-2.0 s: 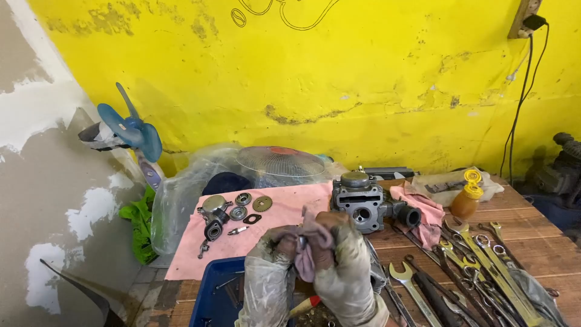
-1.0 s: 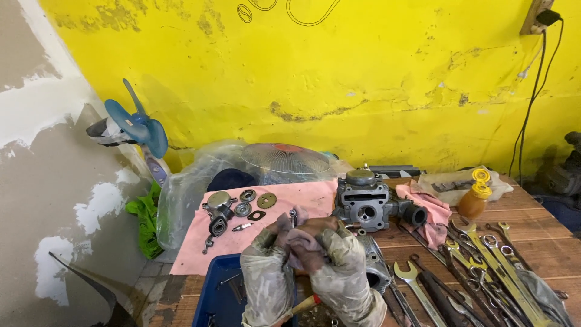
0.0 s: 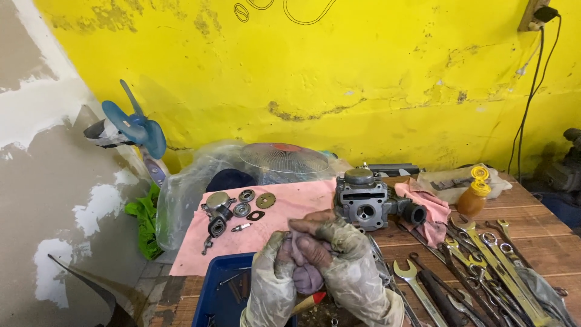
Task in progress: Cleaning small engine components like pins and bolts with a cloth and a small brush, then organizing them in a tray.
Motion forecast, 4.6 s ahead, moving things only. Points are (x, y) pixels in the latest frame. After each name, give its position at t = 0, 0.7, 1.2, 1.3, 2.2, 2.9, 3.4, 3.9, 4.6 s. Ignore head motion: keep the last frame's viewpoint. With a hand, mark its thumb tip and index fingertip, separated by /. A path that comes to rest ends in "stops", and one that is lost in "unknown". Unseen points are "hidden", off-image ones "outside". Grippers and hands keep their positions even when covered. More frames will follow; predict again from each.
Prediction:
dirty mauve rag: (307, 263) (312, 249) (316, 252) (316, 253) (308, 258) (318, 255) (317, 259) (317, 259) (326, 253)
left hand: (285, 241)/(295, 249) (289, 232)/(291, 231) (287, 249)/(295, 241) (285, 250)/(292, 241) (294, 239)/(296, 243) (308, 247)/(302, 241) (302, 241)/(307, 237) (299, 251)/(297, 234) (303, 246)/(308, 233)
right hand: (302, 242)/(294, 224) (325, 219)/(326, 210) (328, 215)/(328, 211) (326, 216)/(325, 213) (307, 231)/(306, 228) (320, 222)/(320, 215) (315, 227)/(315, 221) (320, 233)/(310, 216) (337, 209)/(325, 212)

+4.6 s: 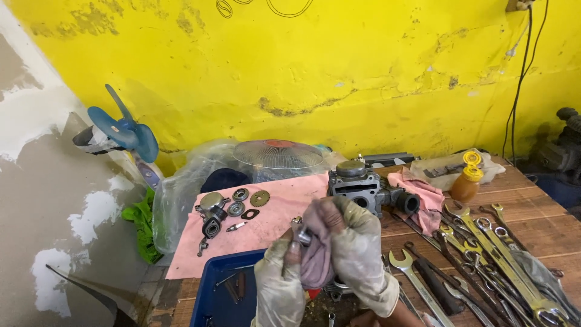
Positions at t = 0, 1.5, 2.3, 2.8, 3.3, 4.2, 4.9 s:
dirty mauve rag: (316, 250) (294, 252) (307, 281) (312, 280) (328, 279) (313, 283) (312, 286)
metal rocker arm: (301, 233) (266, 225) (279, 235) (294, 231) (313, 232) (283, 244) (286, 243)
left hand: (294, 244)/(299, 230) (259, 234)/(270, 224) (271, 240)/(313, 223) (270, 239)/(288, 228) (309, 247)/(310, 233) (280, 246)/(293, 235) (285, 249)/(286, 237)
right hand: (323, 205)/(312, 208) (313, 220)/(317, 201) (311, 258)/(307, 244) (316, 240)/(308, 216) (325, 226)/(324, 229) (322, 210)/(314, 243) (307, 235)/(291, 228)

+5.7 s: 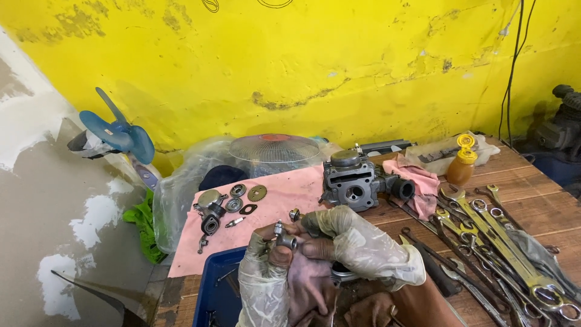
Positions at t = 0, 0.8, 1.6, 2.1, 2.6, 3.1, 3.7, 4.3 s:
dirty mauve rag: (310, 283) (313, 278) (333, 266) (327, 282) (326, 281) (328, 281) (334, 292) (334, 289)
metal rocker arm: (284, 237) (287, 235) (266, 226) (275, 229) (279, 227) (281, 227) (284, 228) (288, 232)
left hand: (289, 246)/(288, 230) (289, 242)/(289, 227) (271, 231)/(275, 221) (279, 232)/(283, 223) (281, 235)/(277, 227) (281, 234)/(281, 225) (283, 236)/(282, 226) (288, 238)/(283, 230)
right hand: (302, 248)/(292, 242) (313, 250)/(304, 228) (317, 209)/(309, 214) (308, 237)/(300, 234) (307, 234)/(295, 221) (308, 227)/(301, 235) (306, 232)/(302, 227) (300, 235)/(299, 235)

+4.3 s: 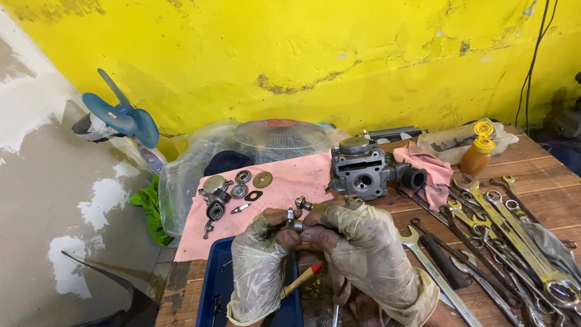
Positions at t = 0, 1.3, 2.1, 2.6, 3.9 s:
dirty mauve rag: (343, 286) (343, 284) (345, 286) (335, 293) (388, 292)
metal rocker arm: (294, 223) (302, 231) (303, 232) (290, 240) (293, 264)
left hand: (294, 228)/(289, 220) (294, 234)/(292, 225) (287, 228)/(291, 235) (271, 228)/(276, 225) (283, 249)/(280, 257)
right hand: (307, 228)/(306, 227) (305, 242)/(298, 208) (306, 241)/(300, 213) (287, 257)/(294, 229) (290, 253)/(292, 241)

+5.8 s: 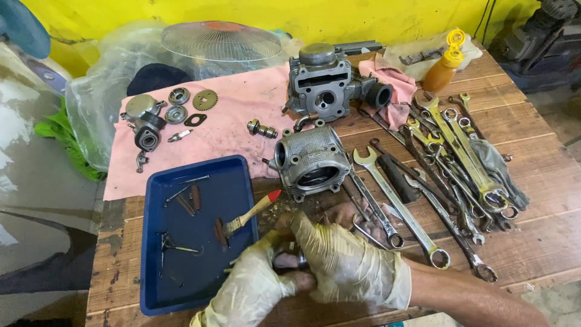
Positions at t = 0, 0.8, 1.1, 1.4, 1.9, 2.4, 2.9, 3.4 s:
metal rocker arm: (289, 260) (282, 256) (285, 254) (232, 250) (260, 255) (286, 255) (277, 256) (278, 261)
brown sandpaper piece: hidden hidden hidden (326, 219) (325, 215) (300, 213) (303, 215) (290, 226)
left hand: (312, 280)/(301, 226) (300, 255)/(296, 242) (297, 261)/(290, 252) (248, 252)/(253, 257) (258, 254)/(269, 240) (283, 253)/(281, 233) (291, 264)/(281, 241) (288, 269)/(277, 246)
right hand: (307, 220)/(282, 227) (309, 244)/(294, 242) (323, 249)/(310, 241) (352, 222)/(350, 236) (339, 230)/(341, 215) (303, 245)/(296, 207) (300, 245)/(316, 240) (303, 254)/(296, 244)

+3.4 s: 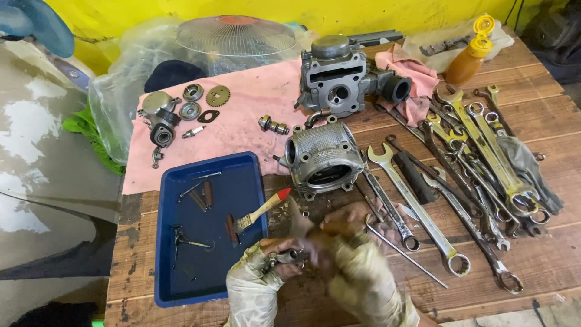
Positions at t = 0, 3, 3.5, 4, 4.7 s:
metal rocker arm: (289, 257) (168, 148) stops
thin metal engine valve: (193, 243) (193, 243) (193, 243) (208, 217) (217, 190)
small silver wrench: (302, 235) (302, 235) (302, 235) (302, 235) (289, 242)
left hand: (299, 266)/(288, 242) (162, 191)/(165, 186) (157, 230)/(167, 213) (194, 233)/(193, 219) (208, 219)/(221, 199)

